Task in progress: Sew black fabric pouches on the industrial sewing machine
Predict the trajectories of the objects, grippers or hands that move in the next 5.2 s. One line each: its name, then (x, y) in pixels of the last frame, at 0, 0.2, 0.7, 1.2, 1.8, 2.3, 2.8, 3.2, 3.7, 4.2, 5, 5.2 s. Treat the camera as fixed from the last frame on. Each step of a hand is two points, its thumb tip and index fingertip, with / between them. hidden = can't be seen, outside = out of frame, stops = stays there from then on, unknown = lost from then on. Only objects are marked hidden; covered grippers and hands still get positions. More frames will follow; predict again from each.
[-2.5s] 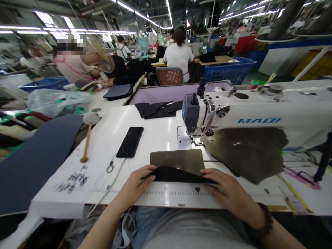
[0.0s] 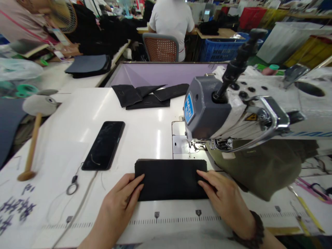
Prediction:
olive and black fabric pouch piece: (171, 180) (171, 180) (171, 180) (171, 180) (173, 181) (175, 182) (177, 182) (178, 182) (173, 181) (173, 179) (172, 177) (173, 176)
left hand: (140, 186)/(145, 176) (140, 186)/(145, 176) (140, 187)/(144, 176) (140, 185)/(145, 174) (138, 183)/(145, 175) (138, 182)/(146, 174) (137, 182)/(145, 172) (137, 179)/(145, 171) (140, 175)/(144, 170) (163, 180)/(165, 167) (177, 186)/(173, 167) (177, 187)/(170, 164)
right hand: (202, 180)/(196, 174) (203, 181)/(196, 175) (204, 183)/(197, 175) (204, 182)/(197, 174) (202, 185)/(199, 174) (202, 187)/(200, 174) (203, 189)/(201, 174) (204, 188)/(202, 174) (200, 184)/(198, 174) (192, 185)/(183, 176) (177, 193)/(172, 172) (178, 191)/(172, 172)

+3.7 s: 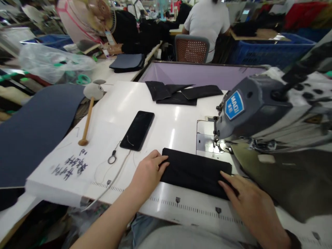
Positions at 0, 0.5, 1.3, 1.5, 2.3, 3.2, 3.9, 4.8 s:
olive and black fabric pouch piece: (196, 173) (195, 172) (194, 170) (195, 169) (195, 167) (208, 140) (207, 139) (207, 136)
left hand: (166, 161)/(169, 158) (186, 170)/(188, 159) (198, 179)/(196, 160) (199, 180)/(193, 158) (190, 177)/(189, 160) (215, 157)/(214, 147) (215, 156)/(216, 146) (215, 157)/(214, 149)
right hand: (224, 182)/(221, 173) (215, 181)/(205, 172) (198, 185)/(195, 165) (198, 184)/(195, 165) (199, 183)/(199, 162) (229, 170)/(221, 162) (225, 167)/(219, 161) (225, 167)/(220, 162)

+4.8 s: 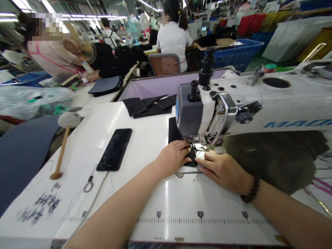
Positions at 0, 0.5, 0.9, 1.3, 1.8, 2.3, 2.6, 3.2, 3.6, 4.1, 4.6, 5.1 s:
olive and black fabric pouch piece: (181, 140) (180, 144) (180, 143) (179, 143) (179, 143) (179, 143) (180, 143) (178, 137) (177, 133) (175, 131) stops
left hand: (192, 159)/(191, 152) (193, 165)/(190, 166) (193, 163)/(191, 167) (196, 165)/(192, 169) (197, 167)/(193, 169) (197, 170)/(195, 170) (195, 169)/(194, 169) (190, 161)/(191, 162) (189, 156)/(190, 157) (189, 153)/(189, 153) (190, 154)/(188, 155) (187, 152)/(188, 148)
right hand: (200, 167)/(197, 163) (202, 172)/(200, 171) (200, 174)/(197, 169) (200, 174)/(198, 170) (200, 175)/(198, 170) (203, 174)/(201, 172) (201, 175)/(198, 169) (198, 167)/(197, 161) (198, 164)/(195, 155) stops

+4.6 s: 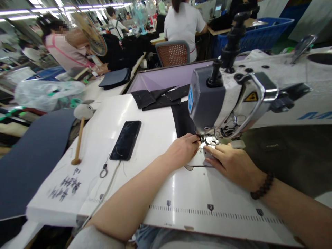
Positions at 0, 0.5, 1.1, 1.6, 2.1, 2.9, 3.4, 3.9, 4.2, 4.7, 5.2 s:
olive and black fabric pouch piece: (184, 123) (182, 122) (175, 157) (175, 151) (173, 141) (173, 133) (164, 133) (183, 159) (184, 157) (192, 141) (190, 137)
left hand: (200, 147)/(198, 148) (197, 145)/(198, 141) (200, 174)/(203, 166) (198, 167)/(201, 161) (195, 156)/(199, 150) (195, 147)/(198, 143) (160, 140)/(172, 125) (165, 158)/(171, 146) (194, 175)/(195, 163) (203, 158)/(201, 147) (199, 151)/(199, 142)
right hand: (208, 158)/(206, 149) (208, 158)/(206, 150) (213, 172)/(208, 167) (210, 170)/(207, 164) (207, 161)/(205, 151) (218, 174)/(207, 164) unknown

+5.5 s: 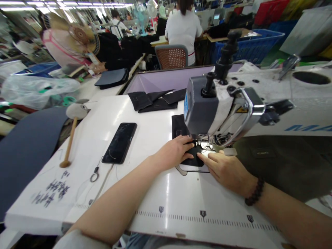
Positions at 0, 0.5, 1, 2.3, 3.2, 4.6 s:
olive and black fabric pouch piece: (186, 140) (186, 140) (185, 140) (180, 125) (170, 161) (167, 138)
left hand: (193, 156)/(195, 146) (192, 155)/(195, 147) (195, 164)/(196, 162) (193, 148)/(192, 148) (194, 178)/(197, 172) (190, 149)/(193, 145)
right hand: (209, 162)/(199, 156) (209, 162)/(198, 156) (209, 167)/(201, 166) (209, 160)/(198, 152) (212, 176)/(205, 178) (210, 162)/(199, 154)

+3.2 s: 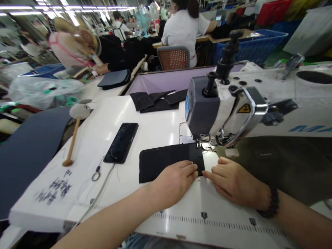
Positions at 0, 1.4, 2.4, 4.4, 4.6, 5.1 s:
olive and black fabric pouch piece: (171, 161) (168, 138) (159, 118) stops
olive and black fabric pouch piece: (281, 165) (281, 165) (281, 165) (242, 231) (232, 226) (203, 211)
left hand: (195, 179)/(198, 173) (191, 150)/(194, 146) (188, 178)/(194, 170) outside (193, 231)/(212, 213) (175, 225)/(185, 228)
right hand: (213, 178)/(207, 180) (211, 163)/(200, 154) unknown

